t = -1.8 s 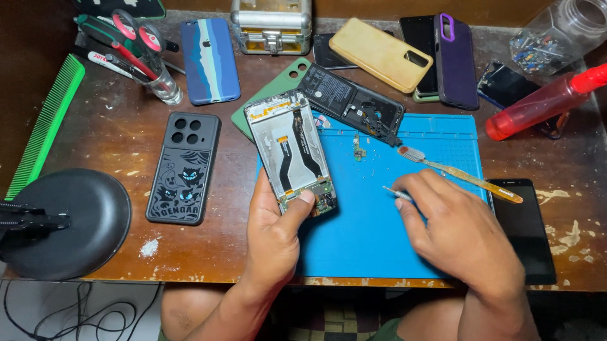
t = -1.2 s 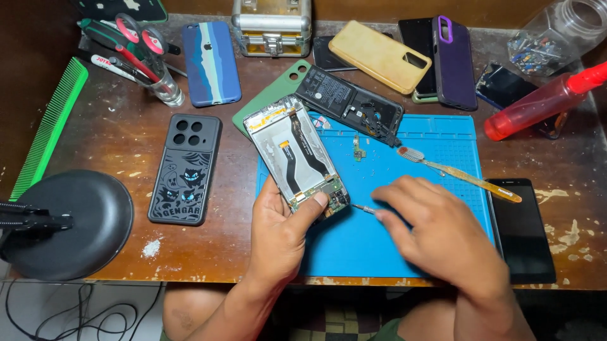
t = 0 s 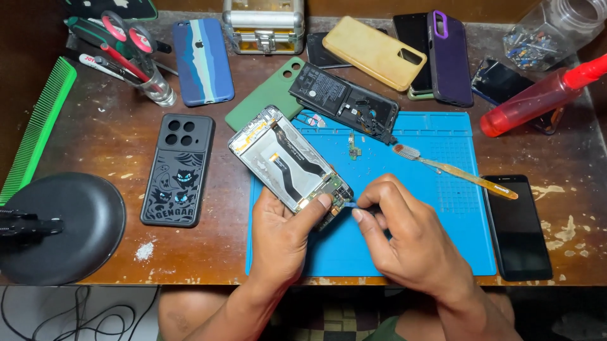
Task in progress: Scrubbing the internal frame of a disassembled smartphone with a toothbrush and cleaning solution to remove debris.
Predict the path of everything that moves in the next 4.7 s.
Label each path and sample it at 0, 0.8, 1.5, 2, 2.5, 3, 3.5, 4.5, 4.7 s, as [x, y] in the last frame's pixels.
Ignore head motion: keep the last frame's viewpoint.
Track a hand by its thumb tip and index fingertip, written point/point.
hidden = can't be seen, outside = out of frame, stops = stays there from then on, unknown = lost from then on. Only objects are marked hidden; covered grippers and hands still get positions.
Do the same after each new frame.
disassembled smartphone frame: [289, 169] [287, 169] [282, 184] [280, 182] [275, 178] [282, 177] [282, 180] stops
thin blue pry tool: [357, 205] [345, 202] hidden hidden [441, 168] [415, 175] [366, 205] hidden hidden
small black camera module: [345, 191] hidden hidden hidden hidden [399, 162] stops
left hand: [327, 197]/[312, 176] [331, 199]/[317, 180] [330, 200]/[323, 177] [329, 198]/[315, 169] [323, 195]/[312, 165] [327, 197]/[317, 165] [329, 197]/[319, 166] [332, 199]/[320, 170] [330, 195]/[313, 166]
right hand: [359, 212]/[365, 211] [350, 209]/[348, 204] [347, 204]/[337, 191] [348, 204]/[339, 190] [434, 165]/[424, 157] [417, 181]/[407, 160] [359, 210]/[352, 191] [357, 208]/[342, 197] [358, 209]/[339, 193]

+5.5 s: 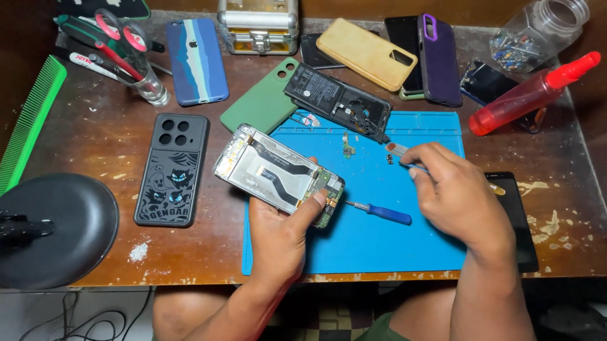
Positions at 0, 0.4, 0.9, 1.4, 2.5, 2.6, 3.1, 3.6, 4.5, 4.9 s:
disassembled smartphone frame: [278, 176] [283, 177] [290, 180] [299, 181] [304, 183] [303, 182] [308, 182] [308, 178] [295, 177] [289, 176]
orange toothbrush: [403, 152] [417, 158] [431, 160] [446, 187] [448, 194] [449, 193] [457, 193] stops
thin blue pry tool: [415, 168] [426, 165] [442, 159] [455, 167] [454, 166] [459, 166] [474, 172] [441, 174] [367, 201] [365, 196]
green circuit board: [324, 195] [328, 198] [334, 204] [340, 207] [343, 211] [342, 209] [346, 209] [346, 207] [338, 203] [335, 201]
left hand: [324, 194]/[312, 162] [329, 197]/[311, 164] [334, 203]/[313, 165] [340, 207]/[315, 167] [344, 212]/[322, 177] [342, 209]/[328, 176] [345, 209]/[327, 176] [342, 207]/[326, 178] [338, 201]/[336, 178] [333, 203]/[331, 176]
right hand: [416, 170]/[404, 163] [431, 169]/[415, 153] [432, 164]/[445, 167] [437, 170]/[451, 179] [437, 166]/[443, 163] [439, 165]/[447, 173] [451, 161]/[458, 170] [424, 167]/[424, 164] [361, 202]/[366, 203] [359, 197]/[360, 198]

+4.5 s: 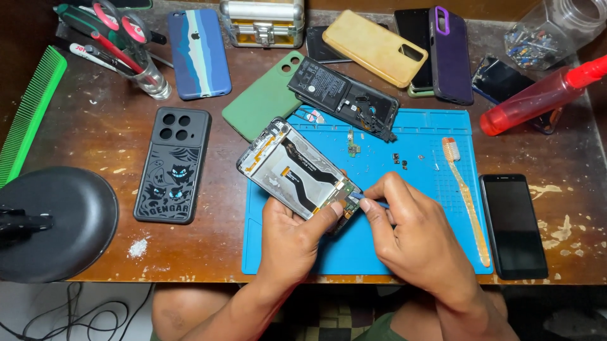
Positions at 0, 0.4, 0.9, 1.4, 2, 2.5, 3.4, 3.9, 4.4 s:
thin blue pry tool: [372, 202] [369, 197] [368, 199] [373, 204] [357, 194] [366, 199] [377, 201] [374, 206] [378, 208]
green circuit board: [341, 204] [339, 202] [339, 204] [338, 204] [338, 201] [338, 203] [333, 206] [334, 213] [338, 217]
left hand: [341, 202]/[340, 177] [336, 204]/[335, 176] [338, 205]/[336, 177] [337, 206]/[337, 178] [336, 204]/[333, 173] [339, 204]/[336, 176] [333, 206]/[333, 176] [336, 211]/[338, 186] [337, 214]/[336, 193]
right hand: [366, 203]/[370, 204] [364, 197]/[364, 199] [365, 198]/[370, 209] [362, 202]/[366, 209] [364, 196]/[367, 201] [365, 196]/[370, 193] [357, 198]/[362, 200] [357, 208]/[364, 212] [360, 214]/[369, 217]

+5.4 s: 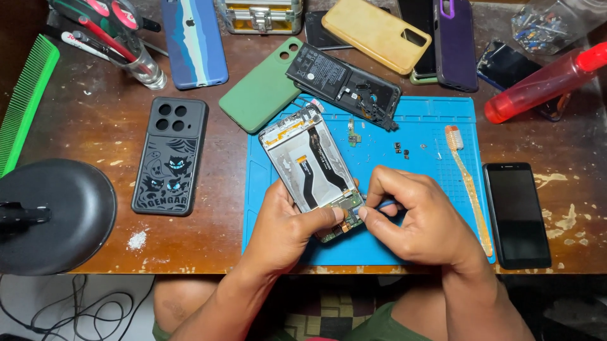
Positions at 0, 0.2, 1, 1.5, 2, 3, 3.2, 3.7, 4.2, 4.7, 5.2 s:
disassembled smartphone frame: [312, 170] [312, 171] [313, 172] [304, 168] [298, 166] [307, 170] [307, 170] [314, 172] [315, 174] [309, 171] [291, 163]
thin blue pry tool: [384, 204] [384, 204] [381, 207] [382, 198] [380, 193] [383, 204] [384, 203] [388, 201] [394, 197] [409, 192] [457, 175]
green circuit board: [341, 214] [342, 213] [341, 215] [337, 210] [336, 202] [338, 211] [338, 211] [343, 216] [344, 212] [358, 202] [403, 169]
left hand: [344, 213]/[341, 183] [343, 210]/[341, 184] [342, 212]/[338, 180] [342, 207]/[343, 180] [339, 198]/[339, 172] [344, 207]/[340, 185] [344, 211]/[341, 181] [342, 202]/[350, 181] [328, 187]/[342, 175] [324, 185]/[335, 172] [305, 175]/[316, 159]
right hand: [365, 210]/[375, 214] [364, 209]/[374, 214] [364, 212]/[375, 215] [357, 202]/[368, 205] [356, 193]/[369, 198] [353, 204]/[368, 212] [354, 206]/[368, 213] [358, 207]/[373, 212] [362, 202]/[379, 209] [378, 193]/[392, 200] [425, 164]/[443, 177]

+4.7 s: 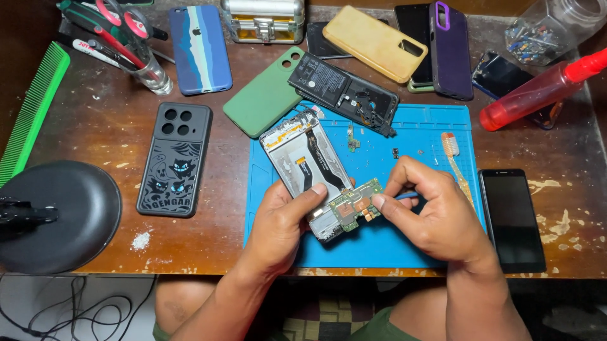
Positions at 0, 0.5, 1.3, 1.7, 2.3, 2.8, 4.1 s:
disassembled smartphone frame: [309, 174] [292, 167] [225, 147] [209, 146] [220, 148] [234, 149] [318, 183]
thin blue pry tool: [406, 195] [453, 179] [397, 183] [326, 148] [349, 158] [369, 166] [434, 218]
green circuit board: [357, 205] [400, 173] [358, 174] [300, 141] [291, 138] stops
left hand: [323, 188]/[334, 175] [305, 178]/[316, 163] [252, 157]/[251, 138] [233, 152]/[219, 131] [244, 151]/[234, 132] [257, 154]/[254, 140] [331, 201]/[330, 183]
right hand: [375, 196]/[389, 202] [422, 168]/[439, 181] [376, 171]/[393, 181] [318, 138]/[328, 139] [326, 143]/[321, 138] [382, 171]/[369, 161] [463, 200]/[474, 198]

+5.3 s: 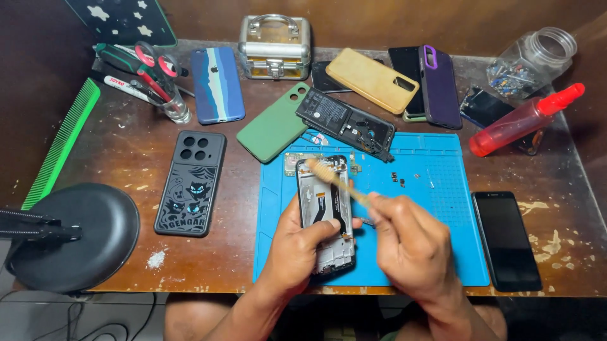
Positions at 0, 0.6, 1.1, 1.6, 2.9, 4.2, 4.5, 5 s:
disassembled smartphone frame: [325, 216] [330, 218] [332, 220] [315, 210] [308, 210] [317, 217] stops
orange toothbrush: [365, 200] [397, 188] [386, 192] [397, 199] [384, 222] [400, 202] [398, 206] [396, 212]
left hand: [340, 224]/[337, 194] [343, 227]/[344, 188] [343, 230]/[348, 191] [328, 216]/[327, 183] [280, 180]/[323, 171] [325, 204]/[328, 182] [318, 201]/[323, 179] [320, 200]/[324, 180]
right hand: [376, 212]/[374, 201] [407, 196]/[402, 188] [399, 199]/[389, 196] [407, 206]/[404, 203] [392, 225]/[388, 225] [404, 202]/[407, 203] [401, 208]/[406, 209] [397, 212]/[401, 213]

